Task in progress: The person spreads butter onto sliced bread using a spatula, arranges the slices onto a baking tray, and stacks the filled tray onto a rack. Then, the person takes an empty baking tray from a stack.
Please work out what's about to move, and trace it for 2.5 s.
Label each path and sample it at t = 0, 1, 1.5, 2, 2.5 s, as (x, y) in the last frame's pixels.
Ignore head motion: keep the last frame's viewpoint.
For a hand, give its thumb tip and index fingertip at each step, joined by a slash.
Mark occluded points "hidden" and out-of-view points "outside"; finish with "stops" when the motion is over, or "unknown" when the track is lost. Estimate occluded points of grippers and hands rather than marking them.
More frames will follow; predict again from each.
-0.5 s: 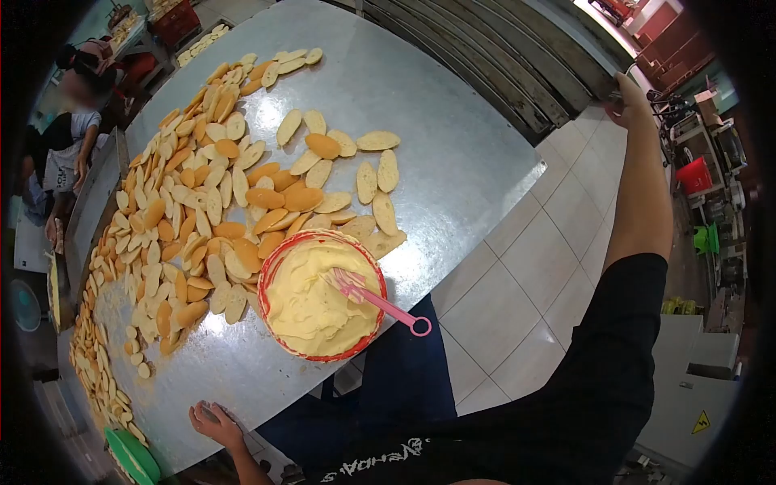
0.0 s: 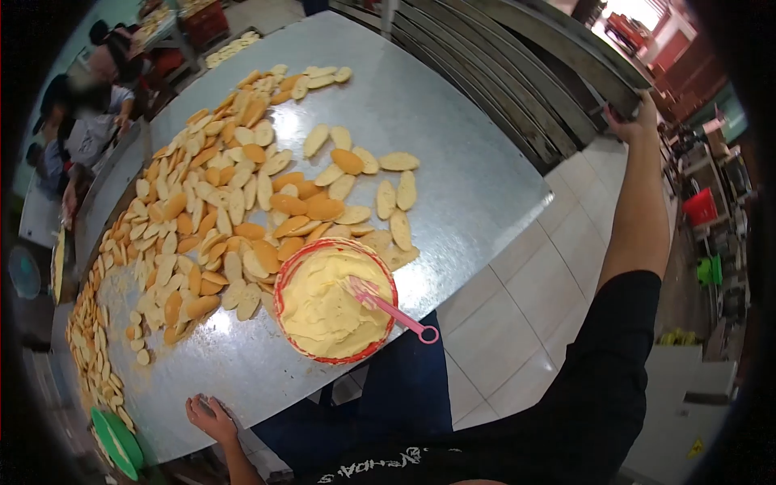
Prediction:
empty metal baking tray: (580, 51) (581, 58) (600, 70) (631, 80) (255, 214)
left hand: (209, 402)/(196, 398) (209, 403)/(197, 400) (209, 403)/(197, 400) (210, 405)/(189, 403) (196, 419)/(183, 412)
right hand: (632, 87)/(623, 90) (659, 159)/(650, 146) (642, 204)/(635, 186) (660, 258)/(653, 223) (551, 415)/(529, 359)

